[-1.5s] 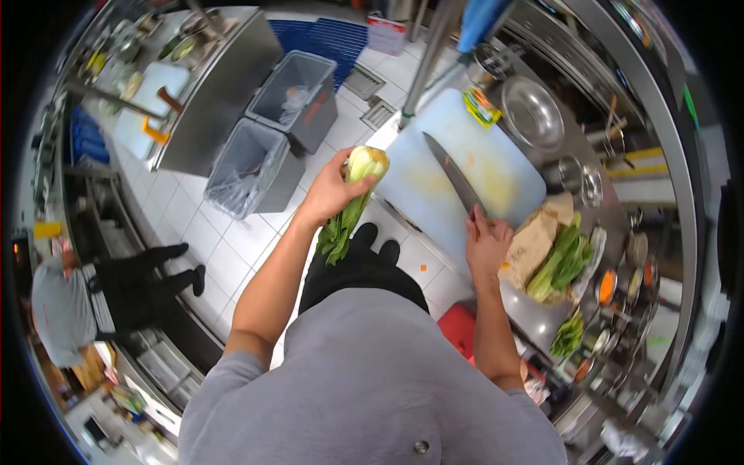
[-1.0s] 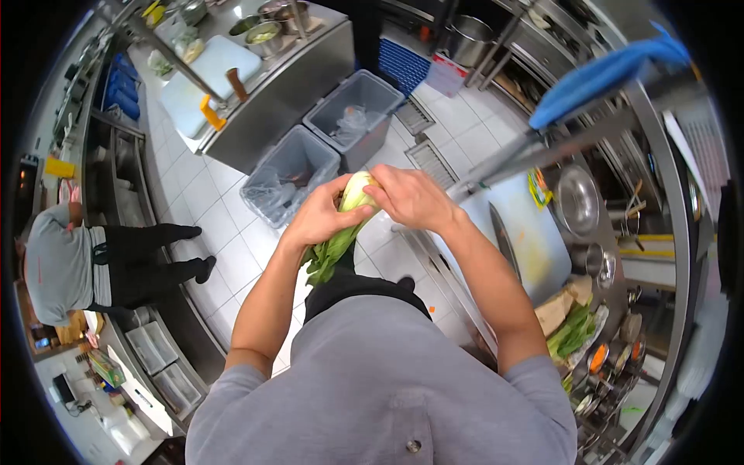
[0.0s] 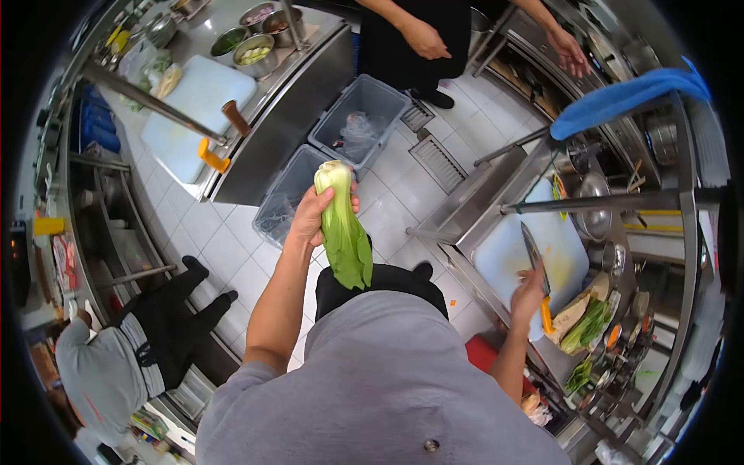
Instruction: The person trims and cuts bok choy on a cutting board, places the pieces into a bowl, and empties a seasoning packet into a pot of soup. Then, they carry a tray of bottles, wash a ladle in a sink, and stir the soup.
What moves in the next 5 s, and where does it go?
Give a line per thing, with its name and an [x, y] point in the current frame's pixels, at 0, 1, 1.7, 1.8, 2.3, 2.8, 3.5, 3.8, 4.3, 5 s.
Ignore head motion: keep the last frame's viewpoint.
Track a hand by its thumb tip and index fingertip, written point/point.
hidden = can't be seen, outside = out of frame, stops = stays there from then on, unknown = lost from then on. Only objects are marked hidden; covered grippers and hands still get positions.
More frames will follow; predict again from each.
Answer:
smaller bok choy head: [343, 223] [374, 243] [283, 212] [276, 211] [254, 229] [274, 219] [279, 205] [271, 216] [272, 227] [293, 239]
chef's knife with orange handle: [537, 267] [469, 251] [275, 226] [266, 226] [344, 190] [254, 240] [248, 222] [281, 199] [265, 203] [372, 206]
left hand: [328, 184]/[347, 167] [397, 230]/[381, 201] [297, 235]/[289, 195] [292, 234]/[279, 194] [272, 240]/[258, 204] [282, 247]/[280, 201] [292, 229]/[281, 193] [290, 226]/[275, 192] [284, 227]/[277, 194] [263, 183]/[303, 185]
right hand: [524, 273]/[535, 258] [486, 297]/[489, 277] [342, 249]/[328, 226] [335, 247]/[319, 224] [381, 217]/[374, 199] [309, 251]/[291, 231] [306, 238]/[289, 217] [331, 225]/[320, 206] [323, 224]/[311, 203] [393, 236]/[394, 228]

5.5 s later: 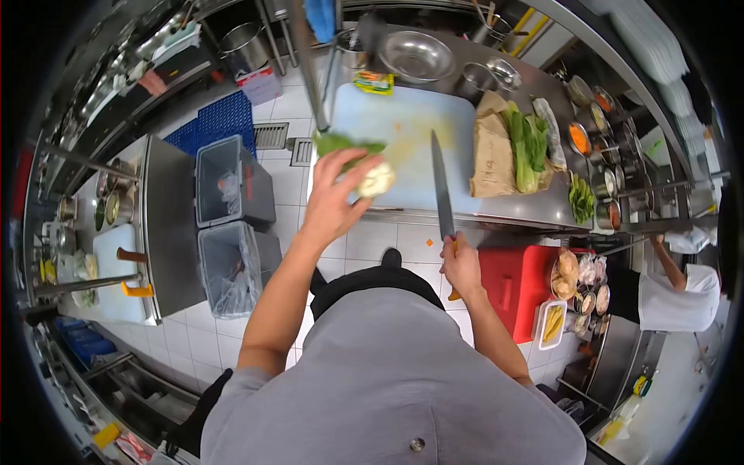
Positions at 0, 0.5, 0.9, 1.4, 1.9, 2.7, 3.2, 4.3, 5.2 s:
smaller bok choy head: [358, 160] [408, 140] [406, 139] [405, 135] [403, 136] [394, 139] [393, 138] [396, 132] [408, 132]
chef's knife with orange handle: [444, 203] [466, 202] [441, 209] [442, 208] [429, 199] [428, 215] [427, 213] [461, 193] [473, 207]
left hand: [367, 189]/[380, 156] [413, 179]/[417, 156] [412, 182]/[416, 163] [412, 179]/[417, 161] [410, 182]/[411, 165] [393, 188]/[397, 173] [394, 186]/[398, 171] [432, 168]/[433, 154] [424, 168]/[419, 154]
right hand: [445, 236]/[450, 244] [474, 236]/[478, 231] [459, 252]/[464, 246] [462, 257]/[467, 246] [446, 232]/[451, 230] [451, 255]/[453, 242] [449, 251]/[452, 239] [484, 233]/[485, 220] [492, 233]/[494, 242]

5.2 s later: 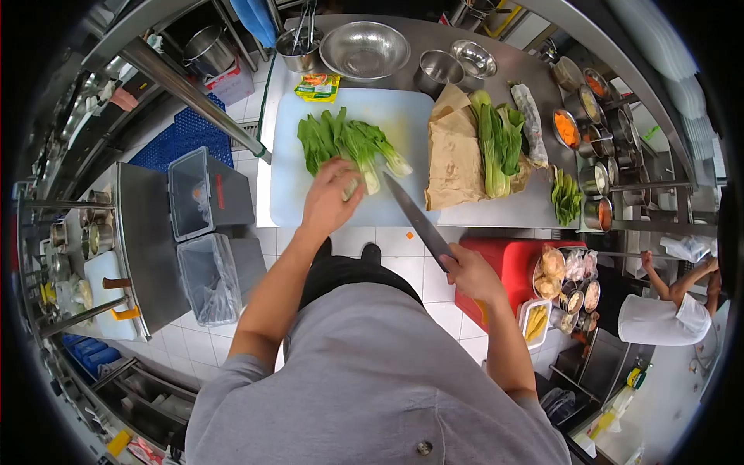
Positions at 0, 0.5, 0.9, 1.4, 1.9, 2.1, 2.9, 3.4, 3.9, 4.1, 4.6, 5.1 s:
smaller bok choy head: [346, 146] [349, 142] [344, 173] [328, 162] [319, 152] [319, 152] [323, 147] [325, 144] [317, 153] [351, 87] [406, 84] [439, 84]
chef's knife with orange handle: [423, 226] [405, 225] [420, 218] [386, 179] [420, 196] [414, 175] [397, 168] stops
small deep steel bowl: [438, 71] [438, 71] [438, 71] [438, 71] [438, 71] [438, 71] [438, 71] [438, 71] [438, 71] [438, 71] [484, 87] [527, 106]
left hand: [363, 188]/[358, 172] [392, 160]/[332, 147] [327, 201]/[325, 160] [319, 186]/[307, 152] [392, 171]/[396, 151] [355, 210]/[367, 205] [326, 170]/[291, 138] [328, 167]/[309, 134] [336, 164]/[327, 154] [377, 91]/[363, 78] [421, 62]/[411, 57] [427, 67]/[422, 67]
right hand: [443, 256]/[447, 264] [424, 261]/[426, 246] [439, 259]/[443, 254] [404, 214]/[409, 209] [424, 228]/[428, 231] [412, 212]/[422, 212] [330, 193]/[336, 193] [480, 246]/[476, 242] [500, 156]/[494, 155] [488, 125]/[479, 125] [510, 172]/[502, 170] [547, 190]/[538, 187]

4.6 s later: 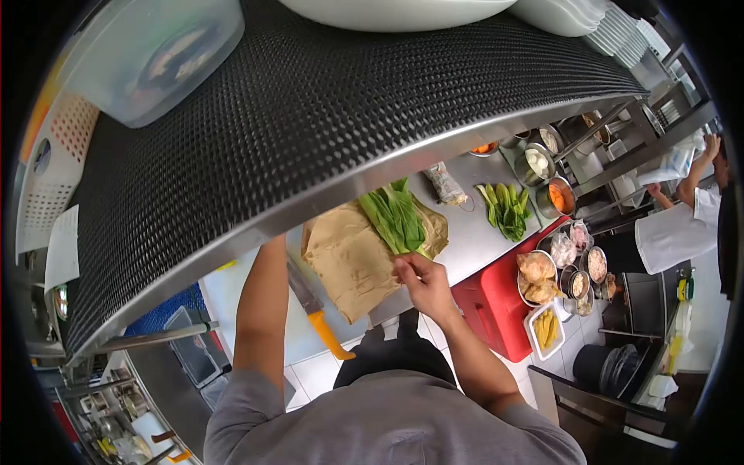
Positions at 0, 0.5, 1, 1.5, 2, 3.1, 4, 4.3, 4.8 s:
smaller bok choy head: [275, 220] [317, 185] [438, 134] [477, 161] [493, 164] stops
chef's knife with orange handle: [309, 302] [309, 302] [309, 302] [309, 302] [309, 302] [309, 302] [309, 302] [309, 302] [298, 288]
larger bok choy head: [398, 220] [398, 220] [398, 220] [398, 220] [398, 220] [422, 213] [370, 198] [277, 272] [233, 327]
small deep steel bowl: [353, 165] [407, 155] [461, 149] [473, 165] [488, 178] stops
pile of cut green vegetable stalks: [506, 209] [506, 209] [506, 209] [505, 199] [517, 195] [518, 212] stops
left hand: [283, 183]/[275, 180] [295, 178]/[294, 178] [434, 139]/[435, 138] [459, 167]/[460, 172] [480, 180]/[479, 182] [350, 207]/[354, 190] [396, 235]/[383, 215] [294, 295]/[296, 273] [220, 338]/[250, 328]
right hand: [398, 263]/[393, 261] [449, 258]/[442, 256] [515, 250]/[508, 252] [491, 201]/[518, 182] [515, 207]/[529, 182] [422, 242]/[428, 232] [408, 242]/[408, 213] [361, 277]/[356, 270] [311, 340]/[312, 319]

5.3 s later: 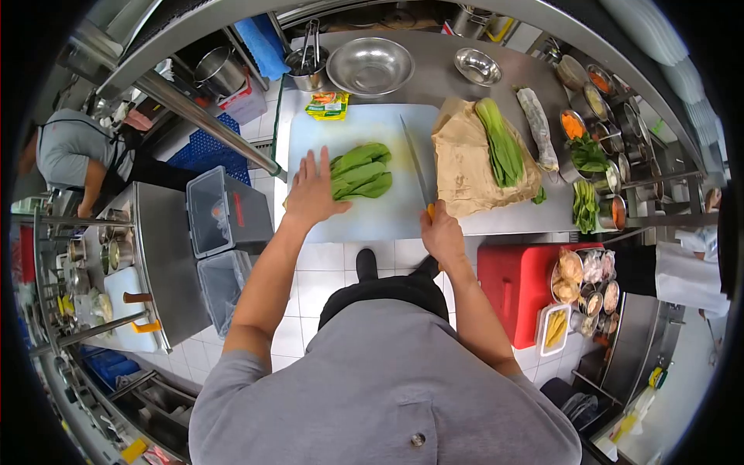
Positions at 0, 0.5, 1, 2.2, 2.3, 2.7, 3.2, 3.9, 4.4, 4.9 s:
chef's knife with orange handle: [418, 172] [383, 173] [411, 162] [427, 189] [433, 190] [432, 204] [414, 206] [204, 294] [183, 302] [180, 308]
larger bok choy head: [349, 174] [336, 183] [325, 192] [323, 196] [321, 184] [372, 177] [347, 251] [131, 339] stops
left hand: [344, 195]/[323, 147] [361, 169]/[359, 155] [384, 161]/[380, 135] [317, 206]/[316, 171] [327, 196]/[304, 169] [360, 194]/[397, 180] [356, 242]/[334, 200] [179, 312]/[159, 302] [171, 316]/[155, 311] [174, 319]/[161, 317]
right hand: [428, 214]/[437, 205] [402, 212]/[408, 207] [423, 202]/[430, 199] [435, 218]/[442, 215] [438, 227]/[444, 224] [447, 236]/[452, 234] [437, 247]/[437, 226] [224, 301]/[205, 293] [192, 304]/[181, 297] [188, 305]/[179, 299]

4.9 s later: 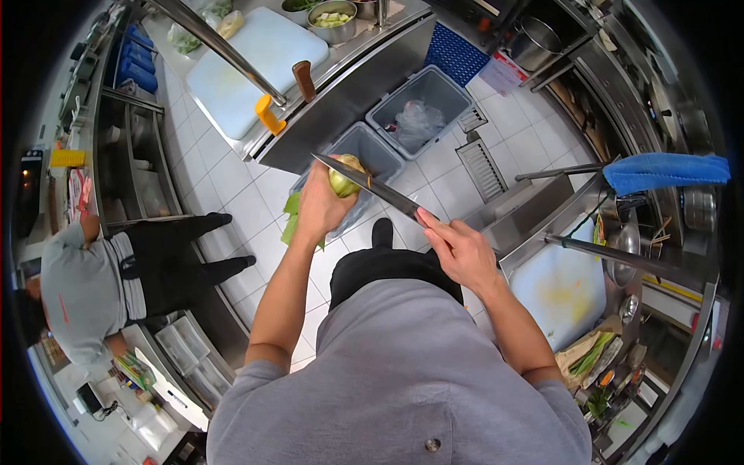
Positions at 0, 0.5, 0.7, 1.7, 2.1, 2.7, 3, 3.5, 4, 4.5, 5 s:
chef's knife with orange handle: [381, 191] [360, 184] [344, 166] [393, 152] [489, 204] [550, 304] [560, 344] [558, 352] [552, 366] [553, 361] [556, 343]
larger bok choy head: [338, 181] [329, 190] [335, 197] [341, 209] [373, 194] [514, 251] [583, 307] [588, 318] [589, 315] stops
left hand: [357, 186]/[336, 157] [346, 187]/[325, 164] [352, 199]/[334, 170] [301, 153]/[338, 154] [363, 155]/[361, 130] [509, 271]/[538, 230] [567, 338]/[588, 346] [557, 334]/[574, 334] [562, 334]/[575, 330] stops
right hand: [430, 231]/[423, 207] [404, 219]/[399, 197] [387, 201]/[383, 182] [426, 200]/[426, 182] [503, 251]/[509, 233] [537, 338]/[536, 334] [542, 360]/[540, 362] [540, 372]/[542, 372] [529, 396]/[533, 394] [531, 387]/[537, 385] [534, 371]/[541, 367]

